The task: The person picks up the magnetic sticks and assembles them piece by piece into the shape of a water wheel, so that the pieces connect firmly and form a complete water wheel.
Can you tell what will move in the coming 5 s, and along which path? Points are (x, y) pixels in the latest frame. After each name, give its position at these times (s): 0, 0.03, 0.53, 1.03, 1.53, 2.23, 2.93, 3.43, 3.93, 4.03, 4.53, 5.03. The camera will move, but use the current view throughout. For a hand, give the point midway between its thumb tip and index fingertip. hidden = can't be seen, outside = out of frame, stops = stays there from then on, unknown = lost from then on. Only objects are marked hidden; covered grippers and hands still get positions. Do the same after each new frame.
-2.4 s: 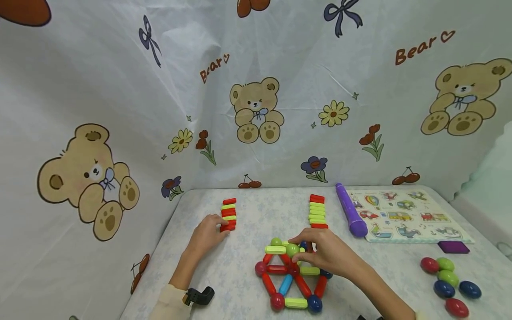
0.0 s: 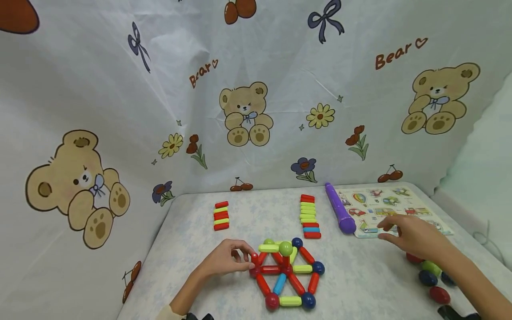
red magnetic ball: (414, 257) (414, 257) (412, 255) (396, 242) (289, 223) (251, 247) (253, 249) stops
red magnetic stick: (221, 227) (221, 227) (221, 227) (221, 227) (221, 227) (221, 227) (221, 227) (221, 227) (221, 227) (221, 227) (221, 237) (256, 244)
left hand: (258, 262) (258, 262) (258, 262) (258, 262) (258, 261) (257, 262) (256, 261) (256, 261) (226, 233) (225, 231) (225, 240) (261, 248)
right hand: (382, 238) (387, 239) (408, 259) (395, 248) (290, 229) (251, 254) (267, 250) (287, 251) stops

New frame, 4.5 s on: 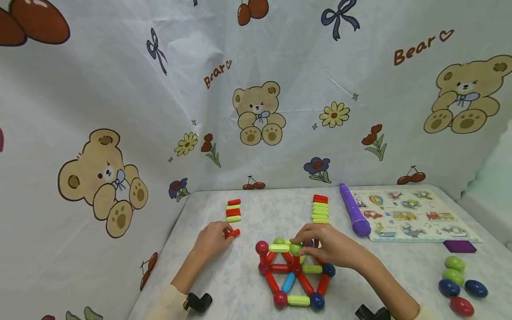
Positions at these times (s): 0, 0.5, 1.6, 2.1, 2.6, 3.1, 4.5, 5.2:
red magnetic stick: (232, 234) (264, 242) (287, 261) stops
lime green magnetic stick: (234, 219) (234, 219) (234, 219) (234, 218) (236, 239) (261, 275) (278, 290) (278, 290)
left hand: (236, 236) (269, 245) (270, 234) (238, 221) (240, 243) (267, 280) (269, 248) unknown
right hand: (298, 251) (298, 249) (298, 249) (298, 249) (298, 249) (298, 248) (311, 243) (440, 286)

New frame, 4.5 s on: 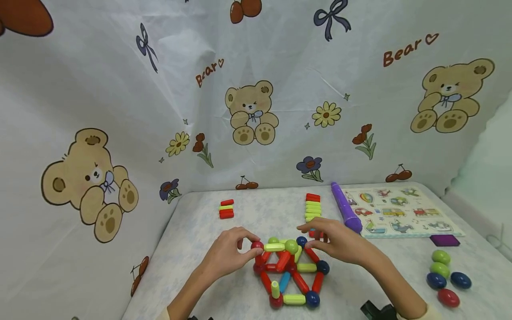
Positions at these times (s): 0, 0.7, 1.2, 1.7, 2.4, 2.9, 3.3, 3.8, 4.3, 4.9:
dark blue magnetic ball: (436, 281) (436, 281) (431, 278) (333, 262) (275, 278) stops
red magnetic stick: (317, 236) (317, 236) (317, 236) (317, 236) (317, 236) (317, 236) (317, 236) (318, 236) (308, 240) (309, 246)
right hand: (306, 242) (429, 279) (434, 286) (336, 268) (279, 284) (292, 254) (322, 233) (325, 241) (315, 244) (316, 249)

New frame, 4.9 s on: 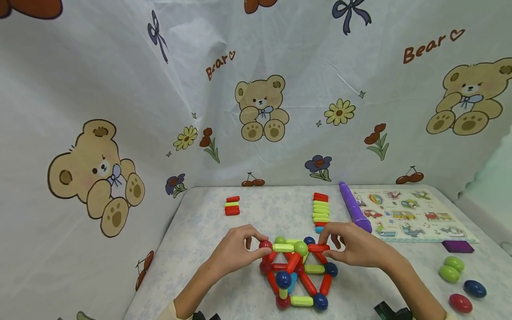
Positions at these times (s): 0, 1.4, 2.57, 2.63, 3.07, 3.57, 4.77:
light blue magnetic stick: (319, 229) (329, 238) (333, 261) stops
red magnetic ball: (460, 303) (460, 303) (460, 303) (460, 303) (460, 303) (459, 304) (337, 249)
right hand: (326, 252) (331, 243) (351, 263) (359, 262) (433, 279) (459, 307) (341, 251)

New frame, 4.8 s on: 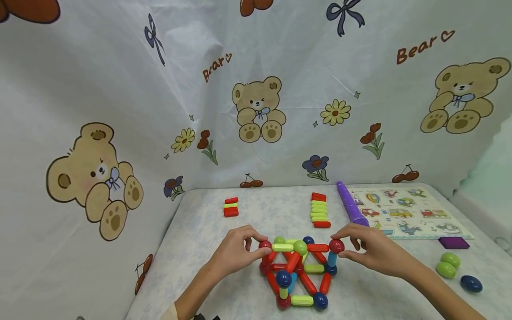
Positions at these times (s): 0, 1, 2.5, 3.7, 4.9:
red magnetic stick: (322, 225) (322, 224) (332, 236) (313, 261) (314, 262)
right hand: (340, 249) (333, 227) (333, 239) (318, 245) (324, 225)

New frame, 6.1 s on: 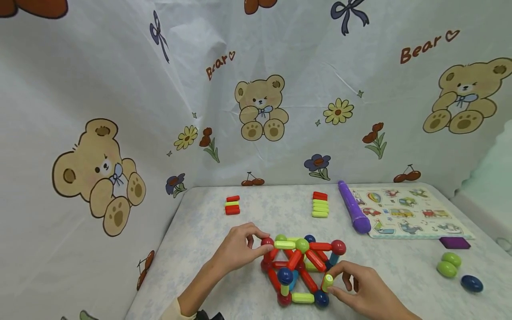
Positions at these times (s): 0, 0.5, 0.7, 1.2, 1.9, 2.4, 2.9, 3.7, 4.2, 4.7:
green magnetic ball: (447, 269) (447, 269) (447, 269) (447, 269) (444, 269) (402, 266) (338, 278) (327, 279) stops
left hand: (276, 245) (276, 245) (275, 245) (275, 246) (275, 246) (275, 246) (275, 246) (275, 244) (249, 223) (237, 217)
right hand: (331, 286) (328, 290) (342, 282) (434, 267) (451, 279) (404, 271) (342, 278) (328, 278) stops

